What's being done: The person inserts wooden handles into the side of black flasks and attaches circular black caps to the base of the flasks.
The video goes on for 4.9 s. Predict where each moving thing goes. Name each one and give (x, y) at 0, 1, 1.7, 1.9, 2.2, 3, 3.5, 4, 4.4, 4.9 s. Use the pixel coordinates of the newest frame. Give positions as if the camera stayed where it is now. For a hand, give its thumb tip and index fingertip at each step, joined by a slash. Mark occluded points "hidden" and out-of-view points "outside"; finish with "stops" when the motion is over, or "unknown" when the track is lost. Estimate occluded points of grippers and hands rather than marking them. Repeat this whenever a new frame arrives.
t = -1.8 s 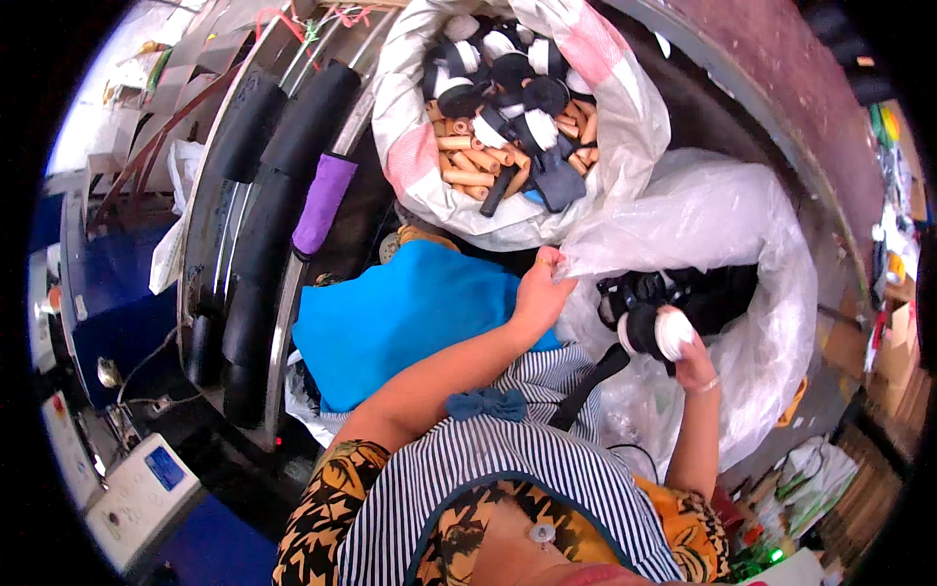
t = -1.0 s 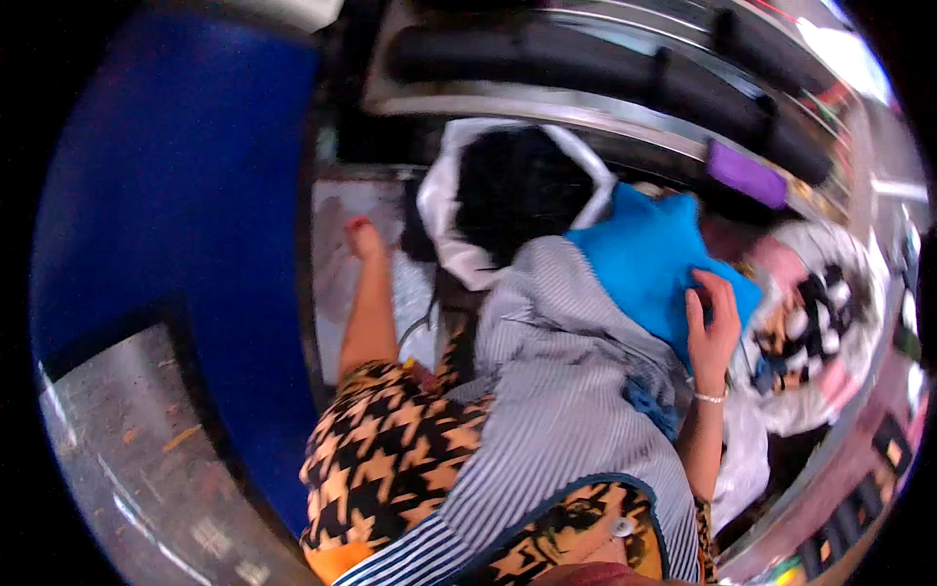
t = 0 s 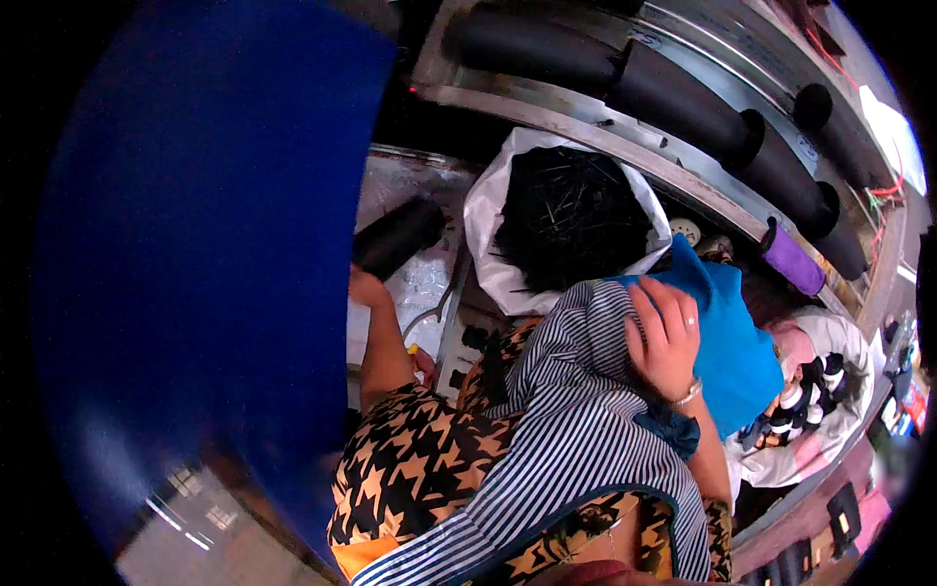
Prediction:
black flask body: (398, 237) (585, 214) (800, 63) (793, 74) (805, 84) stops
black flask body: outside outside outside outside outside (867, 231) (735, 183) (738, 194) (838, 254) outside
grey and blue wiping cloth: (756, 446) (756, 446) (756, 446) (756, 446) (756, 446) (756, 446) (756, 446) (755, 423) (773, 466) (774, 572)
left hand: (350, 265)/(344, 267) (527, 156)/(543, 161) (728, 1)/outside (735, 24)/(726, 14) (660, 14)/(655, 7) (823, 132)/(870, 113) (707, 120)/(743, 88) (761, 114)/(768, 63) (849, 152)/(862, 112) (796, 525)/(814, 518)
right hand: (633, 319)/(637, 291) (674, 319)/(698, 295) (695, 367)/(704, 372) (692, 364)/(703, 368) (685, 362)/(697, 366) (689, 378)/(697, 388) (688, 383)/(696, 381) (745, 415)/(741, 413) (778, 481)/(775, 469) (790, 526)/(820, 527)

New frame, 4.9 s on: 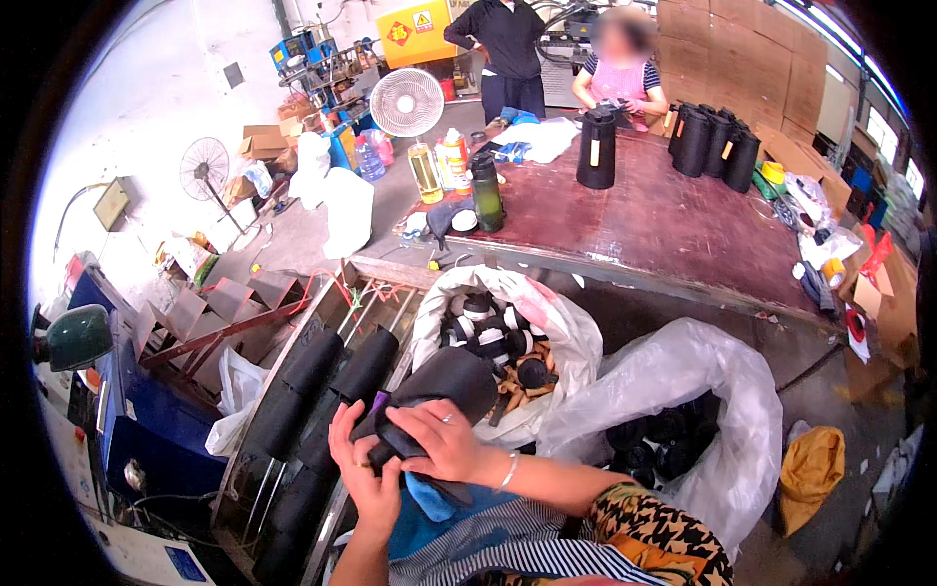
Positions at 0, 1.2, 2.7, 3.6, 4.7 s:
black flask body: (436, 396) (412, 425) (490, 466) (539, 470) (523, 476)
wooden handle: hidden hidden (534, 449) (518, 489) (471, 473)
round black base cap: hidden hidden hidden (632, 447) (607, 460)
grey and blue wiping cloth: (417, 466) (491, 469) (549, 391) stops
left hand: (400, 454)/(381, 441) (353, 452)/(381, 443) (484, 498)/(470, 476) (494, 507)/(481, 481) (451, 491)/(439, 477)
right hand: (401, 464)/(391, 416) (447, 429)/(418, 436) (541, 453)/(544, 427) (565, 479)/(562, 483) (617, 465)/(625, 445)

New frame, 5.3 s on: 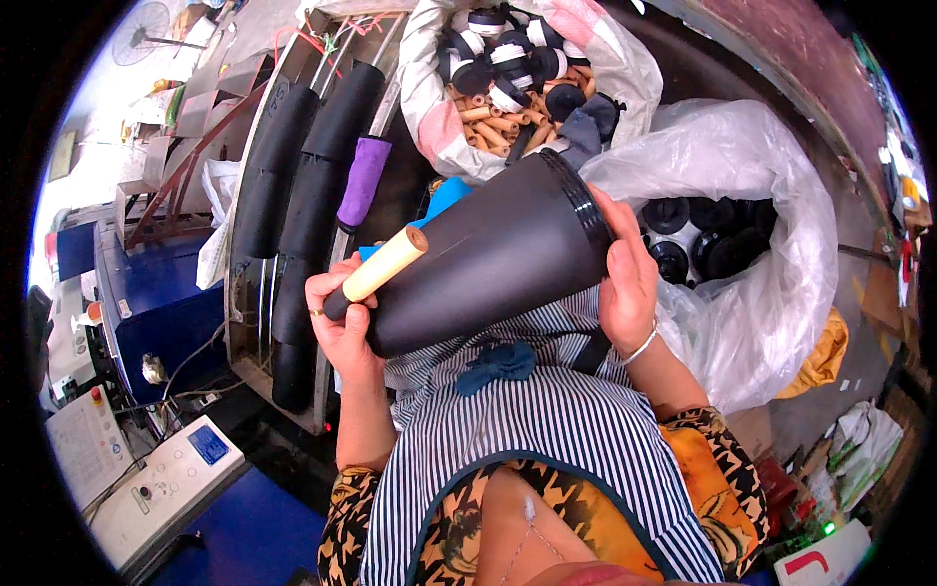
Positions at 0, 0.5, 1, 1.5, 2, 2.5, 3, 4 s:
black flask body: (480, 256) (494, 249) (494, 255) (474, 303) (556, 270) (493, 387) (524, 246) (427, 262)
wooden handle: (385, 264) (379, 221) (356, 238) (396, 219) (363, 234) (454, 271) (398, 271) (349, 247)
round black base cap: (580, 208) (637, 215) (670, 210) (629, 312) (799, 298) (642, 426) (717, 248) (485, 168)
left hand: (360, 310)/(350, 280) (346, 257)/(354, 236) (325, 271)/(319, 258) (372, 242)/(395, 251) (351, 287)/(343, 259) (423, 266)/(433, 295) (361, 316)/(339, 274) (334, 281)/(356, 269)
right hand: (616, 242)/(592, 190) (631, 288)/(613, 216) (608, 246)/(586, 188) (579, 419)/(559, 374) (679, 297)/(659, 219) (613, 480)/(596, 494) (664, 268)/(643, 189) (643, 247)/(647, 234)

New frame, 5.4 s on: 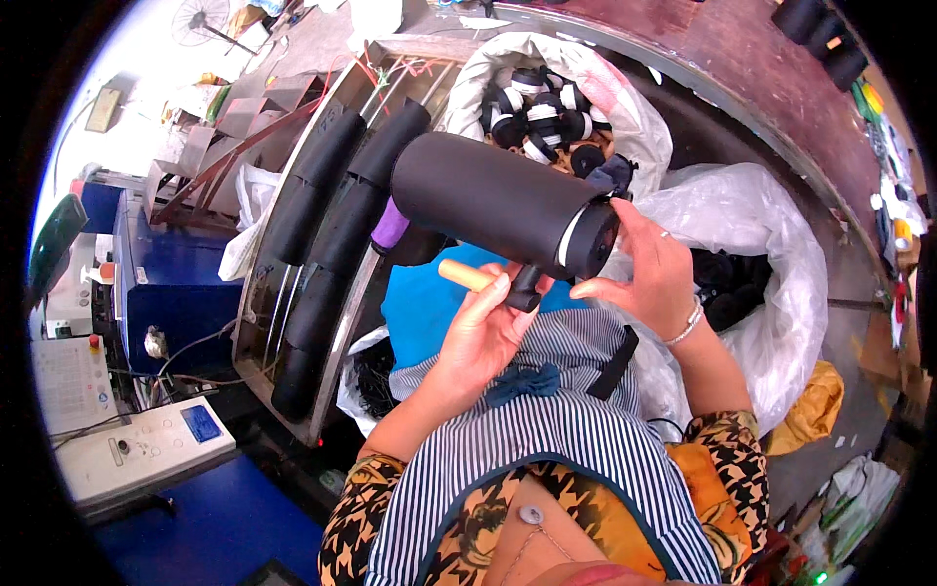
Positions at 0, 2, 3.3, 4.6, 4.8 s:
black and white flask lid: hidden hidden (683, 259) (677, 240) (547, 89)
clear plastic bag of caps: (729, 286) (729, 286) (713, 228) (697, 232) (695, 234)
left hand: (503, 274)/(504, 278) (620, 260)/(633, 244) (608, 211)/(632, 185) stops
right hand: (580, 283)/(614, 209) (771, 92)/(761, 99) (675, 259)/(694, 252) (712, 233)/(685, 226) (665, 272)/(670, 265)

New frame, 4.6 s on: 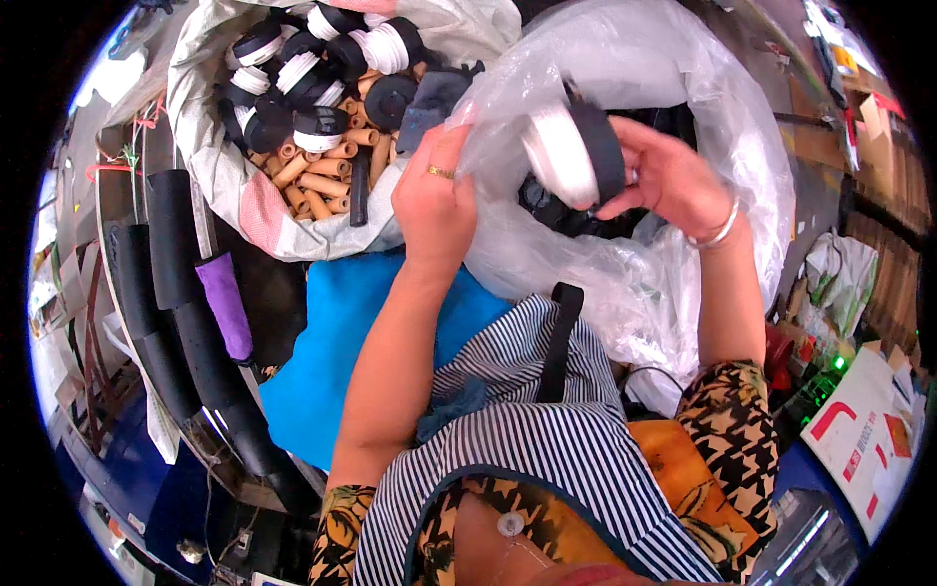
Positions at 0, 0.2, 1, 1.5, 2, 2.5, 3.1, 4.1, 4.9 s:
black and white flask lid: (574, 152) (276, 43) stops
black and white flask lid: hidden hidden hidden hidden (536, 207) (386, 111) (332, 94) stops
clear plastic bag of caps: (622, 176) (622, 178) (622, 170) (614, 161) (620, 161) (639, 203) (616, 199) (617, 201) (608, 187)
left hand: (459, 172)/(470, 117) (460, 173)/(475, 121) (454, 194)/(476, 141) (456, 200)/(483, 143) (455, 197)/(481, 139) (445, 194)/(451, 139) (561, 316)/(582, 287) (526, 325)/(529, 313) (528, 335)/(538, 326)
right hand: (648, 167)/(586, 142) (565, 179)/(566, 160) (545, 195)/(538, 184) (525, 216)/(520, 200) (560, 218)/(549, 190) (571, 101)/(500, 60) (545, 325)/(534, 304) (556, 229)/(548, 198) (518, 224)/(517, 198)

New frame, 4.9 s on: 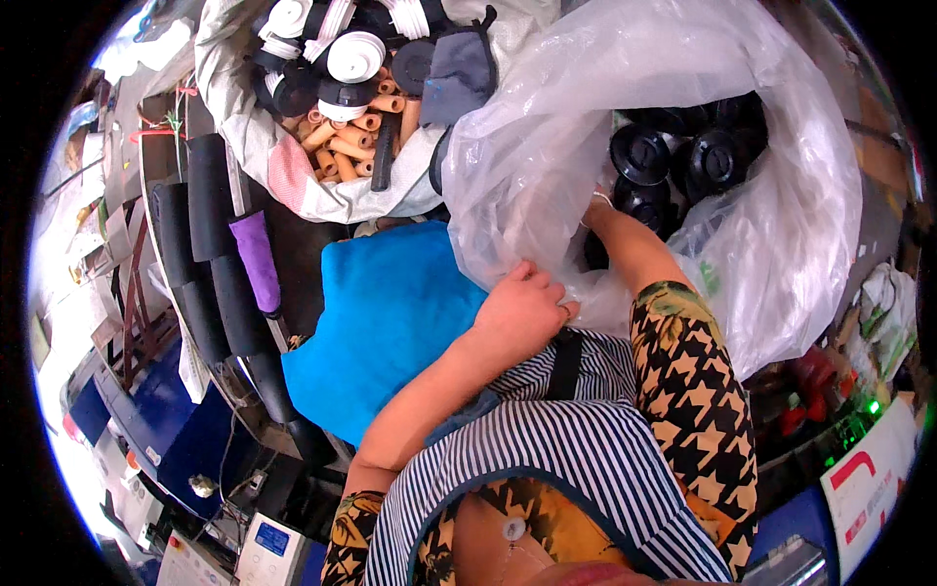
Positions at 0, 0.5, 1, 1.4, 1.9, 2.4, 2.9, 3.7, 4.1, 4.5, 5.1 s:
black and white flask lid: hidden hidden (564, 117) (404, 102) stops
black and white flask lid: hidden hidden hidden (607, 249) (607, 249) (607, 249) (607, 249) (607, 249) (607, 249) (607, 249) (680, 247)
clear plastic bag of caps: (656, 168) (654, 172) (661, 205) (657, 192) (656, 196) (657, 197) (656, 191) (659, 188) (658, 187) (655, 180) (669, 186)
left hand: (552, 319)/(565, 311) (556, 318)/(566, 310) (568, 346)/(584, 322) (574, 360)/(584, 336) (574, 360)/(570, 336) (578, 358)/(571, 334) (578, 356)/(574, 332) (577, 352)/(575, 327) (579, 352)/(577, 325) (580, 346)/(575, 322) (587, 344)/(579, 318)
right hand: (569, 201)/(570, 174) (576, 192)/(586, 161) (603, 43)/(535, 42) (647, 280)/(651, 278) (647, 213)/(640, 215) (661, 218)/(657, 194) (652, 240)/(654, 213) (616, 225)/(621, 209) (620, 236)/(646, 211) (590, 219)/(609, 187) (655, 243)/(640, 201)

